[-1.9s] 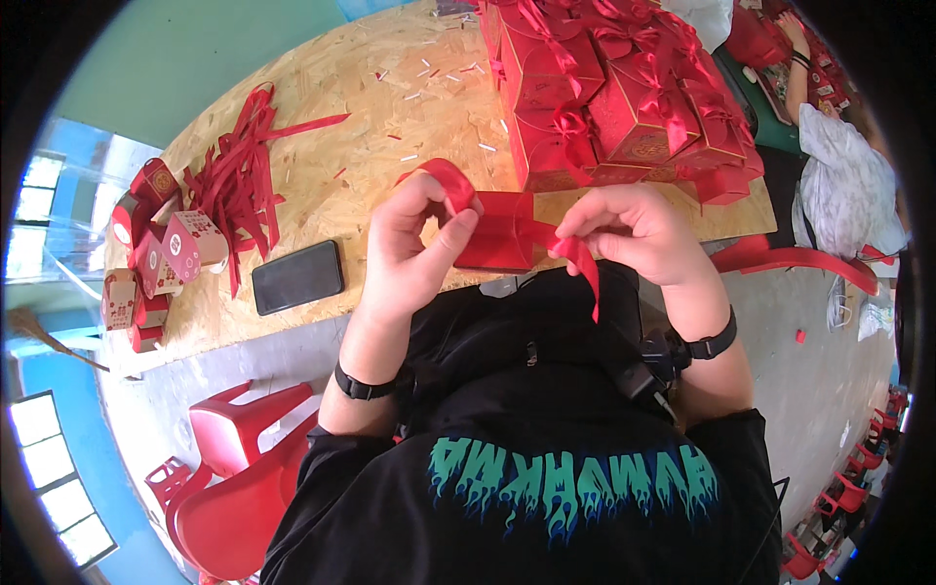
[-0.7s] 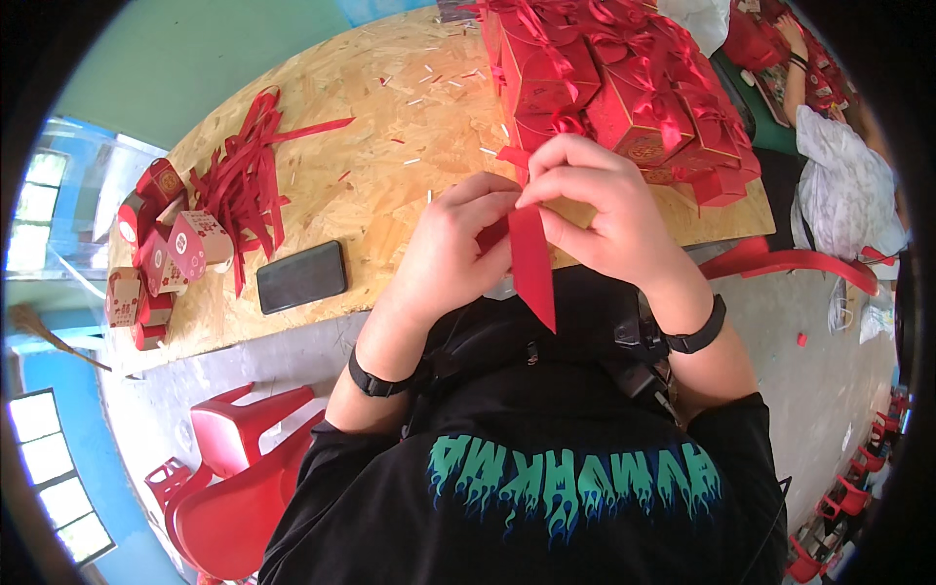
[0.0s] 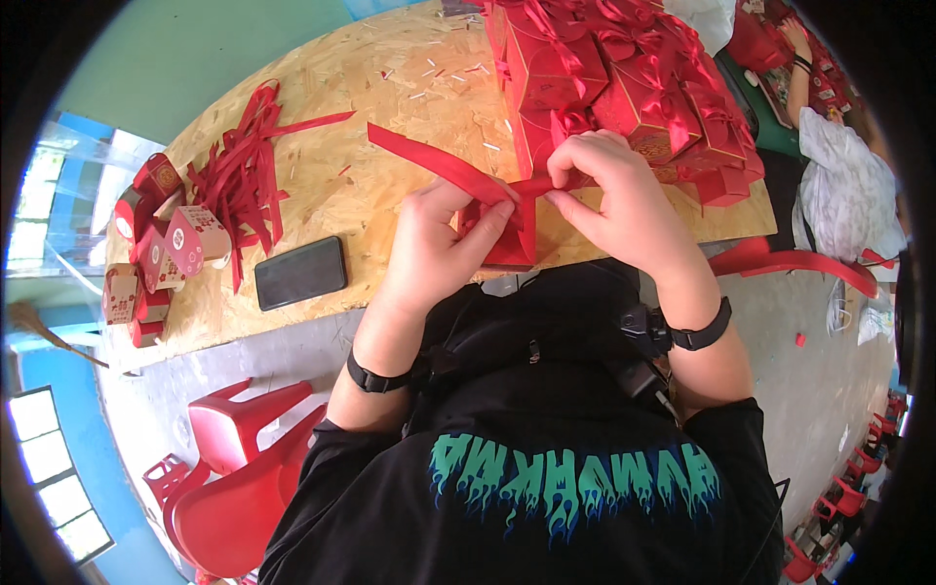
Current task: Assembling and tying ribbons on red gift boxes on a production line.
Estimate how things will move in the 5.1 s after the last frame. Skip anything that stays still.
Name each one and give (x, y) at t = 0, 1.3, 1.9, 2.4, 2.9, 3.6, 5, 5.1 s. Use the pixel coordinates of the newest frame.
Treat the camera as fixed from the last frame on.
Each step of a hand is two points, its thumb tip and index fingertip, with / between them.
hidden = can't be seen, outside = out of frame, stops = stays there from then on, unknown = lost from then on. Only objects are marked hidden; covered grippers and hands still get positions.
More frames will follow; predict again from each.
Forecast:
red gift box with gold print: (512, 238) (505, 243) (503, 239) (506, 243) (500, 236) (494, 232) stops
red satin ribbon: (494, 187) (477, 173) (498, 198) (499, 199) (494, 209) (489, 202) (477, 215) (481, 215)
left hand: (503, 209)/(504, 197) (484, 195)/(471, 182) (483, 207)/(468, 166) (477, 233)/(478, 224) (483, 251)/(478, 229) (432, 188)/(433, 198) (460, 186)/(436, 199) (473, 189)/(445, 201)
right hand: (557, 196)/(564, 181) (515, 216)/(506, 193) (517, 208)/(513, 190) (514, 211)/(509, 196) (511, 212)/(509, 202) (524, 221)/(529, 205) (521, 232)/(485, 228) (519, 224)/(485, 218)

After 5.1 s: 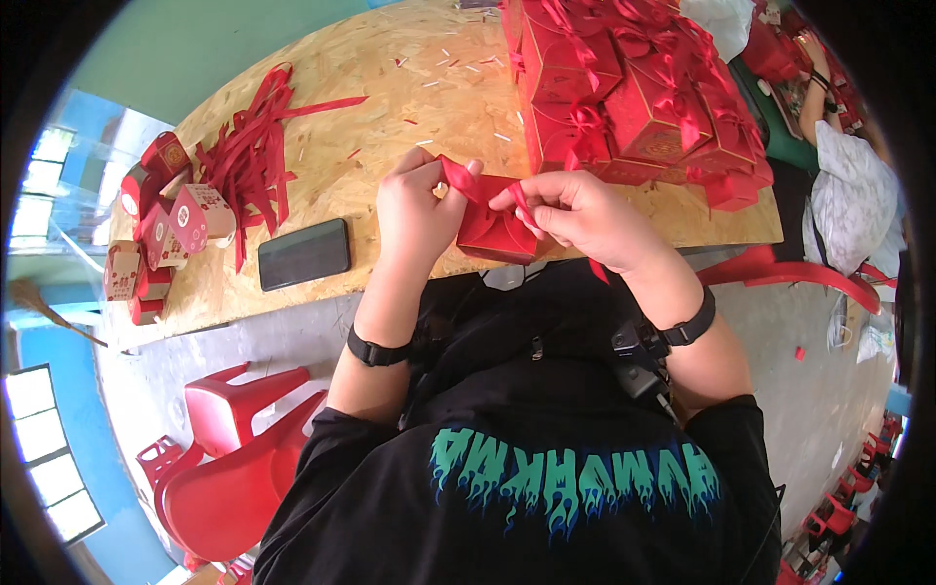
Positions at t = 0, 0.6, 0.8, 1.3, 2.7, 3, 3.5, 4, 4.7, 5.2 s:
red gift box with gold print: (497, 224) (506, 239) (508, 240) (509, 237) (513, 234) (515, 233) (515, 232) (513, 234) (526, 231) (515, 234)
red satin ribbon: (488, 202) (502, 217) (502, 219) (497, 218) (511, 223) (518, 226) (516, 222) (517, 222) (538, 224) (500, 212)
left hand: (482, 176)/(453, 187) (518, 223)/(487, 207) (510, 223)/(492, 210) (487, 224)/(488, 210) (497, 233)/(471, 235) (499, 233)/(471, 236) (499, 228)/(474, 236) (495, 224)/(474, 234) (491, 264)/(484, 218) (397, 253)/(392, 235)
right hand: (527, 212)/(492, 204) (507, 218)/(504, 203) (510, 222)/(519, 213) (512, 228)/(524, 216) (529, 229)/(562, 231) (537, 231)/(572, 228) (541, 234)/(575, 230) (545, 236)/(571, 229) (556, 242)/(564, 213) (532, 274)/(492, 195)

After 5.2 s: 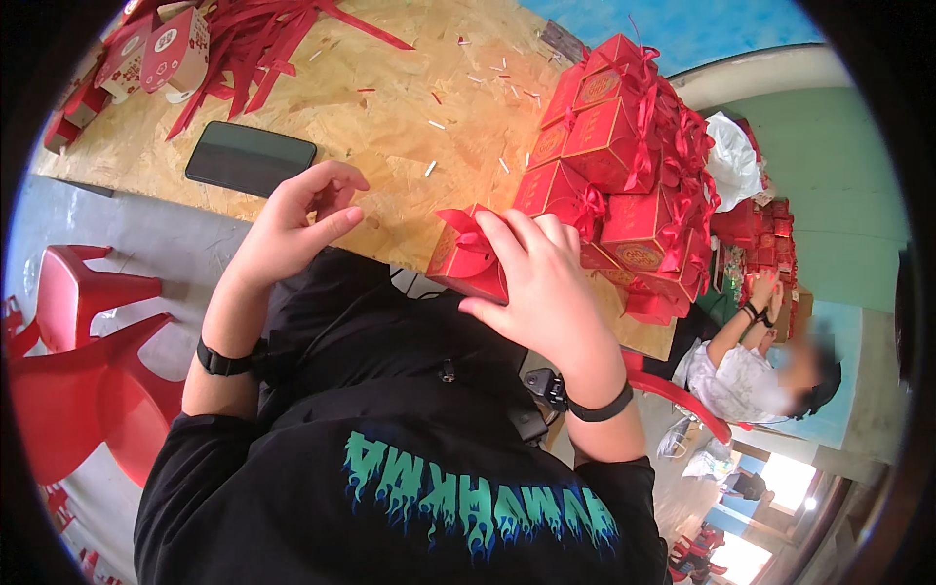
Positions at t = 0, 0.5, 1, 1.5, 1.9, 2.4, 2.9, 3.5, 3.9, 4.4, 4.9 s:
red gift box with gold print: (468, 256) (588, 204) (603, 198) (596, 197) (587, 194) (561, 210) stops
red satin ribbon: (468, 230) (640, 190) (634, 186) (621, 180) (614, 177) (620, 196) stops
cream and red floral gift box: (175, 53) (175, 53) (175, 53) (175, 53) (175, 53) (175, 53) (175, 53) (178, 53) outside (458, 217) (462, 174)
brown cardboard carton: hidden hidden hidden hidden hidden hidden hidden hidden hidden (534, 448) (493, 437)
left hand: (361, 215)/(362, 193) (336, 195)/(340, 189) (334, 193)/(336, 192) (331, 191)/(333, 192) (327, 195)/(329, 193) (264, 162)/(267, 157) (126, 101)/(112, 100) (175, 67)/(152, 60) (188, 72)/(185, 58) (347, 173)/(363, 174) (364, 109)/(365, 94)
right hand: (477, 302)/(489, 215) (600, 263)/(642, 166) (613, 236)/(637, 155) (603, 228)/(626, 157) (597, 231)/(624, 161) (607, 286)/(646, 228) (685, 344)/(704, 331) (683, 364)/(690, 357) (670, 375)/(678, 367) (640, 386)/(642, 381) (537, 437)/(533, 435)

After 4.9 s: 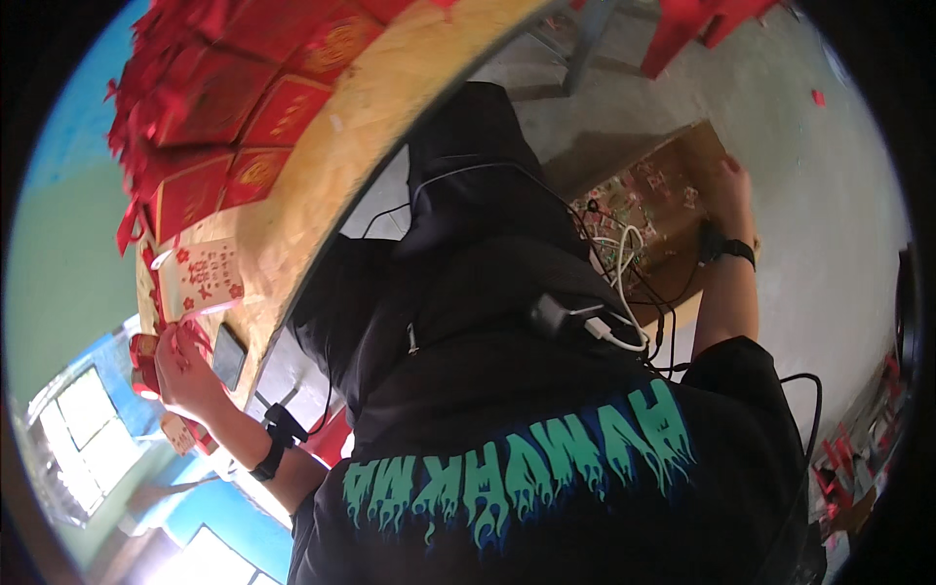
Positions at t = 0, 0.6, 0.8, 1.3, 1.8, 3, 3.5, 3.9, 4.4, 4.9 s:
cream and red floral gift box: (200, 278) (201, 287) (201, 287) (201, 287) (201, 287) (201, 287) (186, 265) (193, 260) (208, 253) (205, 258)
brown cardboard carton: (658, 219) (675, 188) (675, 188) (675, 188) (675, 188) (675, 188) hidden hidden hidden hidden
handful of wrapped candies: hidden hidden hidden hidden (610, 231) (518, 79) (139, 330) (138, 284) (155, 266) (184, 262)
left hand: (176, 338)/(169, 337) (150, 374)/(133, 369) (133, 409)/(109, 396) (137, 465)/(121, 446) (178, 418)/(172, 414) (219, 300)/(181, 289) (228, 286)/(191, 281) (236, 293)/(224, 281) (240, 284)/(223, 270) (241, 283)/(225, 285)
right hand: (708, 167)/(704, 168) (628, 230)/(627, 230) (630, 189)/(633, 182) (579, 208)/(594, 190) (602, 224)/(601, 222) (501, 75)/(486, 59) (96, 313)/(117, 314) (102, 269)/(111, 285) (139, 272)/(139, 252) (181, 266)/(173, 257)

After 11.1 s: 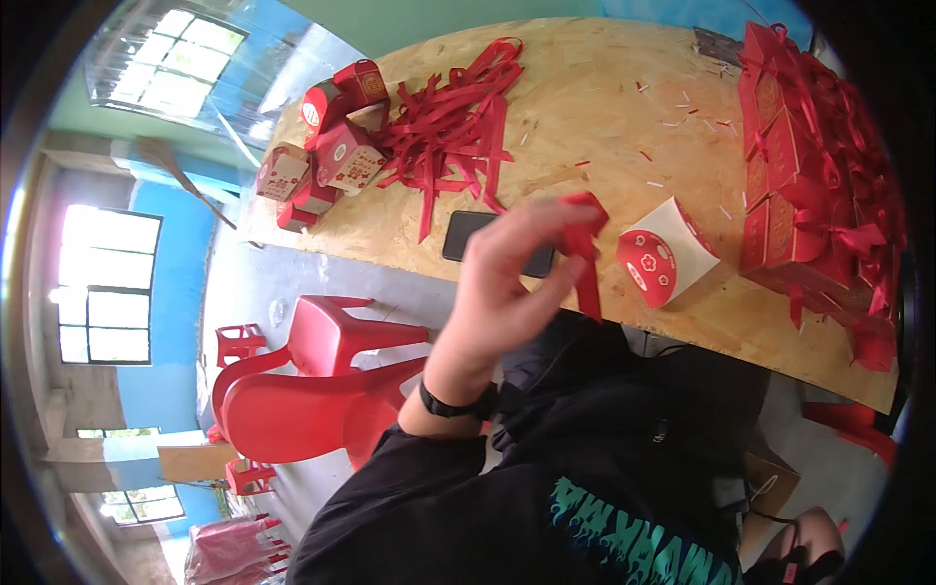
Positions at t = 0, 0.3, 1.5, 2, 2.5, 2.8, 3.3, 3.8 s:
red satin ribbon: (582, 234) (631, 298) (720, 362) (675, 333) (692, 357) (706, 341) (706, 330) (710, 326)
left hand: (585, 278)/(599, 227) (601, 328)/(653, 298) (678, 380)/(665, 335) (634, 298)/(648, 275) (684, 366)/(702, 353) (677, 346)/(688, 326) (686, 333)/(691, 297) (680, 317)/(679, 295)

